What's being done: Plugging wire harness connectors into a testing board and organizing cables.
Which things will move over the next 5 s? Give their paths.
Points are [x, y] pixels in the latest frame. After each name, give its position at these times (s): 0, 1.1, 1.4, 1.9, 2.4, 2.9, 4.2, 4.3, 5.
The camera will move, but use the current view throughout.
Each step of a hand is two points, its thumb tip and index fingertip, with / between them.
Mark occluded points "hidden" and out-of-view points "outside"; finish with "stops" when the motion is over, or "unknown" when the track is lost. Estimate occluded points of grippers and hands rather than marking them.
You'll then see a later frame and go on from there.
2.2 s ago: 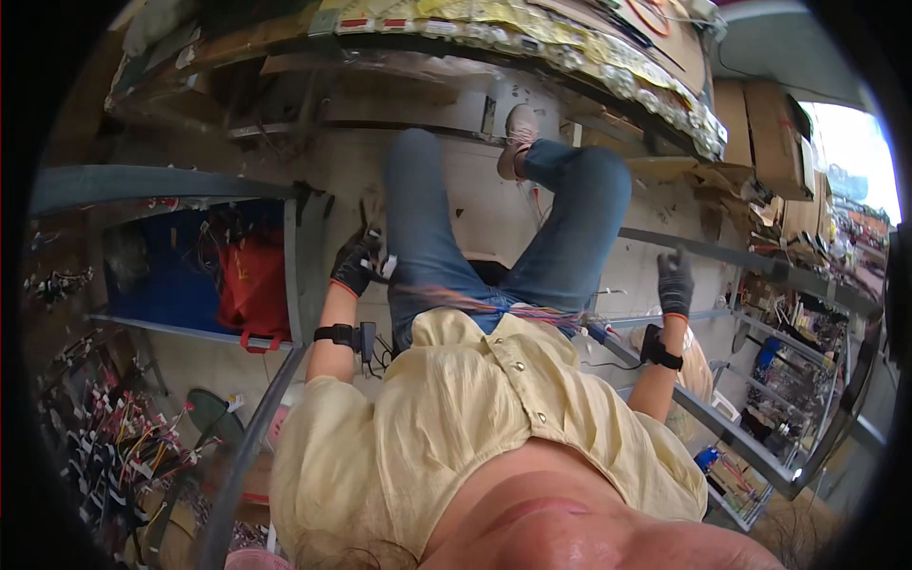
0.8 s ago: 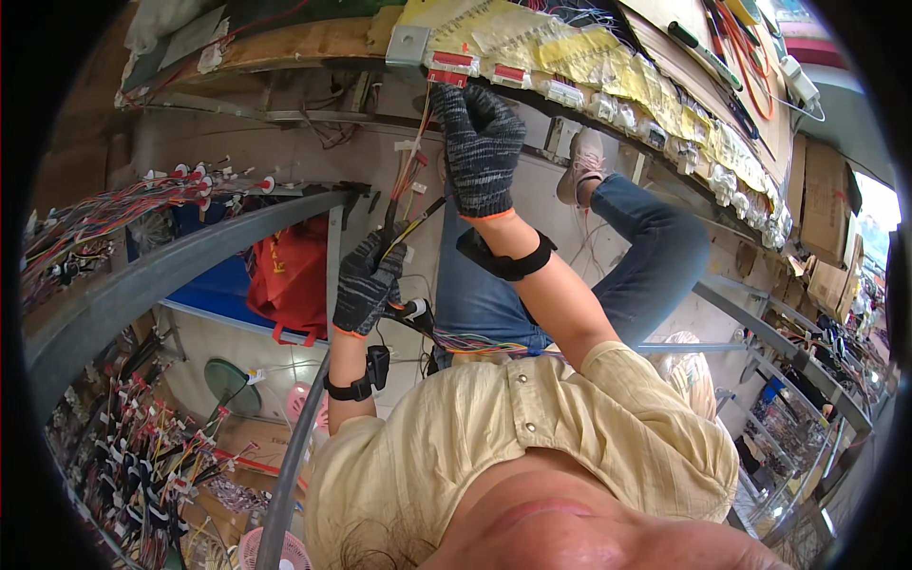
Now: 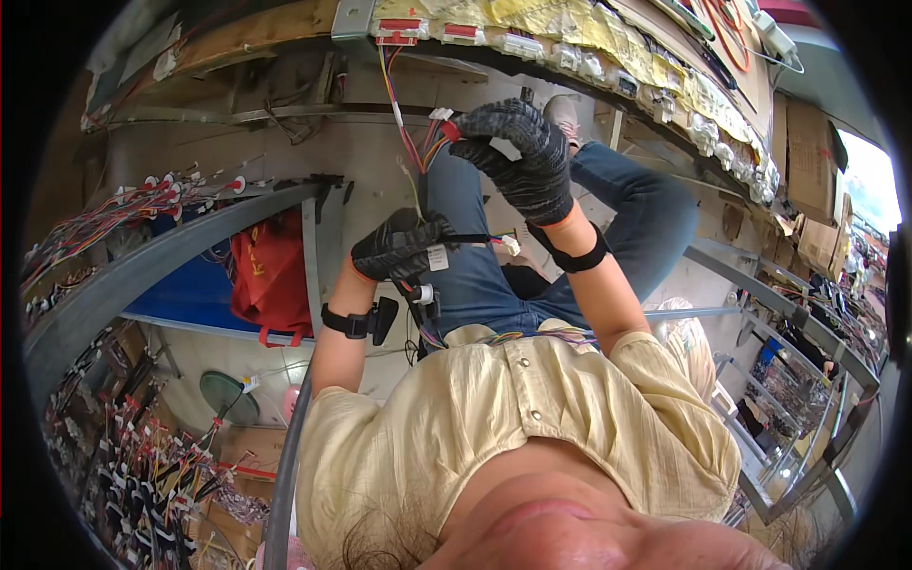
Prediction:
multicolored wire harness with connectors: [435, 335] [439, 311] [465, 265] [467, 258] [471, 258] [479, 266] [483, 267] [483, 268] [511, 266]
left hand: [428, 228]/[443, 229] [448, 212]/[460, 200] [447, 169]/[456, 166] [455, 164]/[465, 154] [461, 160]/[469, 154] [441, 151]/[450, 142] [453, 134]/[461, 131] [455, 135]/[462, 133] [453, 126]/[462, 136]
right hand: [463, 149]/[466, 119] [469, 157]/[447, 135] [457, 100]/[451, 100] [455, 65]/[448, 80] [459, 59]/[454, 72] [503, 100]/[473, 74] [515, 70]/[498, 68] [515, 69]/[499, 68] [557, 120]/[533, 89]

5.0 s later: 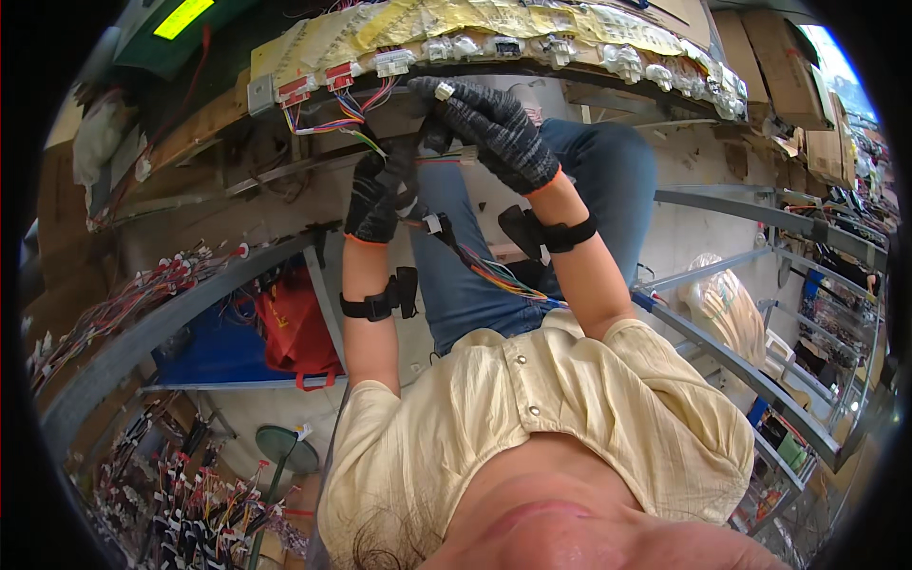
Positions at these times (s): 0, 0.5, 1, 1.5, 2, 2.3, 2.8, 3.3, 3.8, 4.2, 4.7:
multicolored wire harness with connectors: [470, 258] [473, 258] [479, 257] [500, 249] [498, 239] [501, 241] [529, 273] [623, 264] [571, 229] [596, 210] [565, 141]
left hand: [389, 147]/[402, 153] [406, 145]/[417, 153] [378, 155]/[395, 143] [423, 128]/[430, 119] [410, 172]/[387, 158] [380, 232]/[365, 221] [568, 306]/[561, 289] [594, 304]/[598, 273] [577, 236]/[576, 223] [575, 211]/[580, 205] [537, 109]/[536, 108]
right hand: [450, 108]/[423, 90] [454, 79]/[429, 91] [475, 93]/[466, 81] [498, 83]/[493, 92] [500, 74]/[497, 85] [492, 67]/[488, 79] [676, 285]/[665, 286] [582, 333]/[584, 306] [612, 214]/[604, 204] [640, 165]/[642, 143] [606, 110]/[597, 103]

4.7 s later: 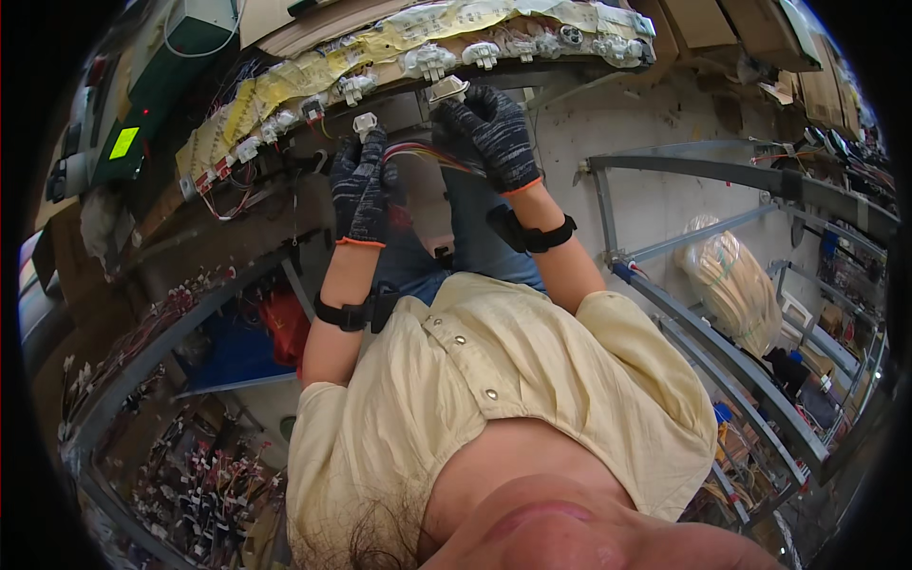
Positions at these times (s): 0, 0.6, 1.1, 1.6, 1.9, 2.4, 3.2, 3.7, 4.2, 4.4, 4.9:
multicolored wire harness with connectors: [413, 151] [398, 140] [436, 148] [493, 205] [471, 198] [470, 199] [491, 162] [495, 144] [500, 133] [495, 136] [489, 126]
left hand: [376, 134]/[381, 130] [358, 114]/[365, 108] [367, 107]/[336, 113] [468, 159]/[435, 115] [487, 223]/[480, 204] [480, 204]/[475, 175] [497, 118]/[468, 101] [492, 98]/[464, 85] [496, 85]/[467, 63] [496, 86]/[469, 60] unknown
right hand: [449, 107]/[448, 100] [436, 100]/[430, 101] [462, 178]/[452, 165] [537, 205]/[533, 189] [449, 253]/[442, 243] [543, 173]/[543, 158] [532, 84]/[528, 71] [524, 82]/[514, 79] [530, 82]/[519, 79] [521, 84]/[513, 85] [524, 80]/[523, 80]

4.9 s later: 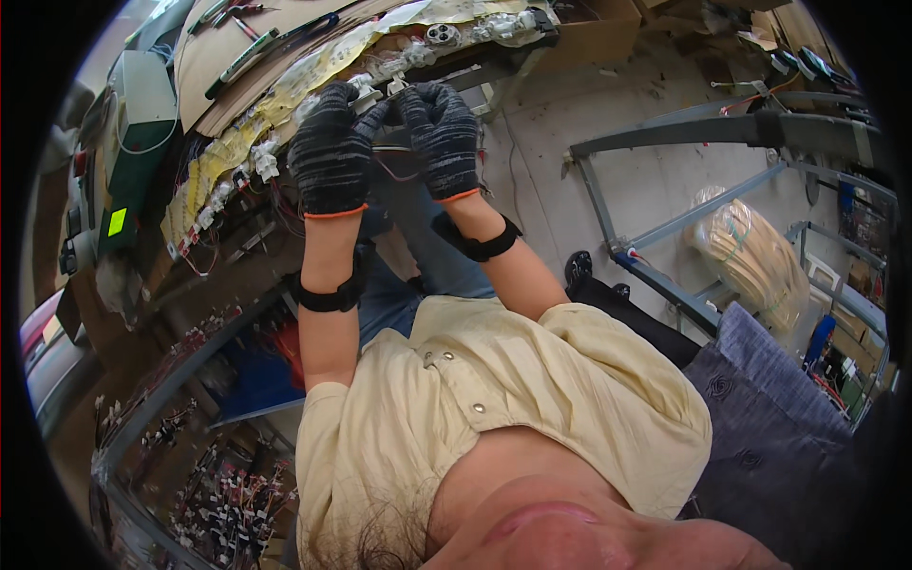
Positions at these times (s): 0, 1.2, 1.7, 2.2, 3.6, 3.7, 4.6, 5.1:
multicolored wire harness with connectors: [390, 152] [393, 151] [421, 124] [441, 226] [454, 258] [449, 262] [449, 207] [443, 198]
right hand: [411, 97]/[416, 95] [428, 135]/[440, 123] [563, 143]/[546, 126] [433, 240]/[431, 208] [439, 326]/[424, 317] [423, 321]/[405, 313] [432, 331]/[419, 319] [565, 107]/[543, 96]

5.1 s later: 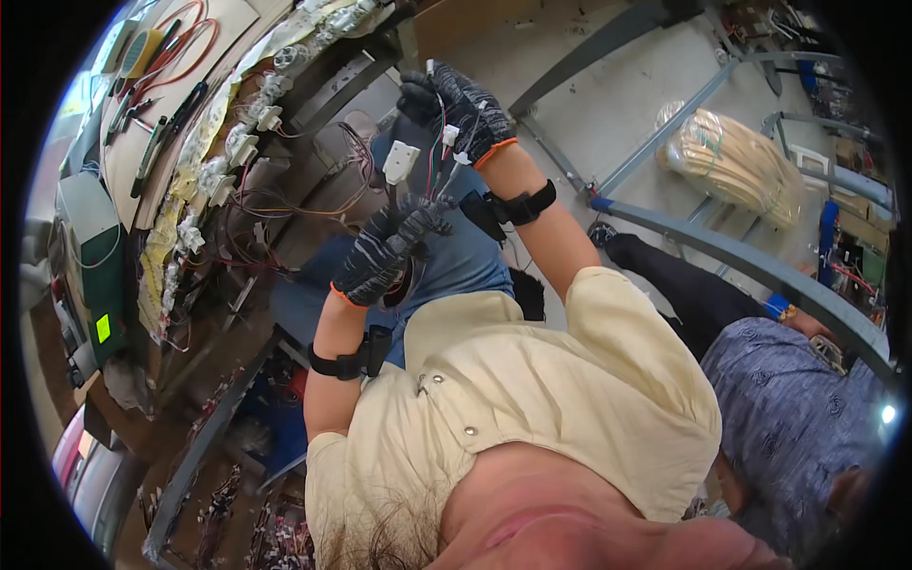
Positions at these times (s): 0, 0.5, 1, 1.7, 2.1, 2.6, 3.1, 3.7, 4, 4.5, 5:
multicolored wire harness with connectors: [349, 207] [329, 203] [331, 200] [330, 205] [325, 199] [328, 200] [330, 200] [329, 196] [314, 200] [288, 215] [284, 215]
left hand: [427, 213]/[444, 208] [381, 180]/[382, 160] [374, 170]/[373, 148] [378, 159]/[382, 144] [382, 169]/[377, 155] [380, 177]/[377, 164] [387, 152]/[378, 139] [387, 161]/[373, 141] [354, 166]/[352, 154] [343, 143]/[364, 153] [344, 154]/[320, 125]
right hand: [445, 67]/[422, 67] [411, 14]/[398, 26] [415, 34]/[410, 21] [397, 60]/[385, 59] [370, 37]/[370, 49] [374, 47]/[368, 40] [343, 67]/[348, 67] [349, 46]/[351, 56] [345, 44]/[348, 57] [374, 83]/[382, 65] [305, 94]/[308, 104]

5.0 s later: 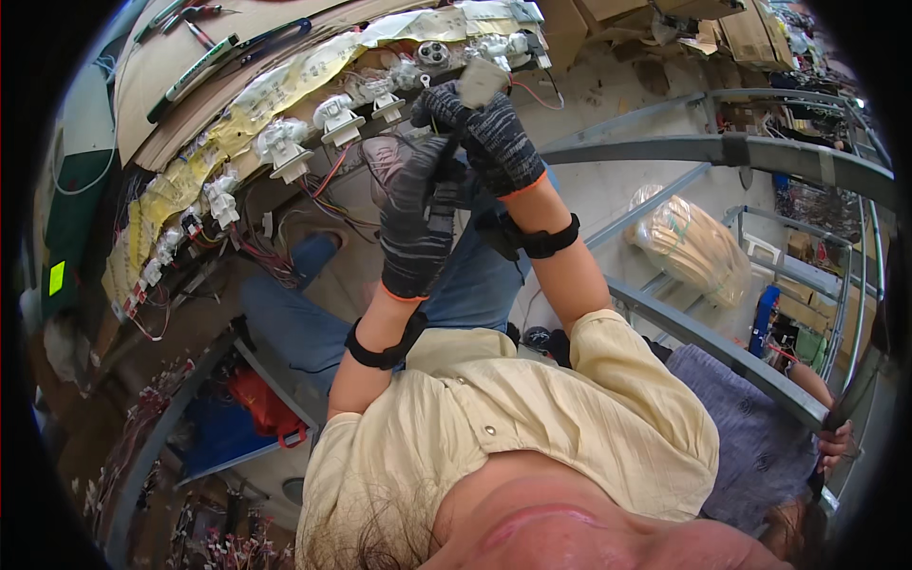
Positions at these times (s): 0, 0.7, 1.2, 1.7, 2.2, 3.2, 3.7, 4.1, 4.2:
multicolored wire harness with connectors: [356, 221] [356, 217] [359, 219] [305, 210] [304, 211] [295, 215] [278, 238] stops
left hand: [448, 182]/[441, 144] [460, 169]/[463, 143] [471, 170]/[472, 149] [290, 279]/[292, 268] [230, 275]/[232, 275] [231, 261]/[220, 262] [242, 311]/[241, 310] [190, 301]/[180, 286] [199, 288]/[173, 292]
right hand: [433, 102]/[423, 111] [464, 75]/[461, 59] [463, 76]/[457, 37] [444, 54]/[447, 28] [448, 56]/[457, 23] [450, 54]/[457, 17] [457, 100]/[483, 51] [424, 265]/[432, 250] [451, 268]/[439, 258]

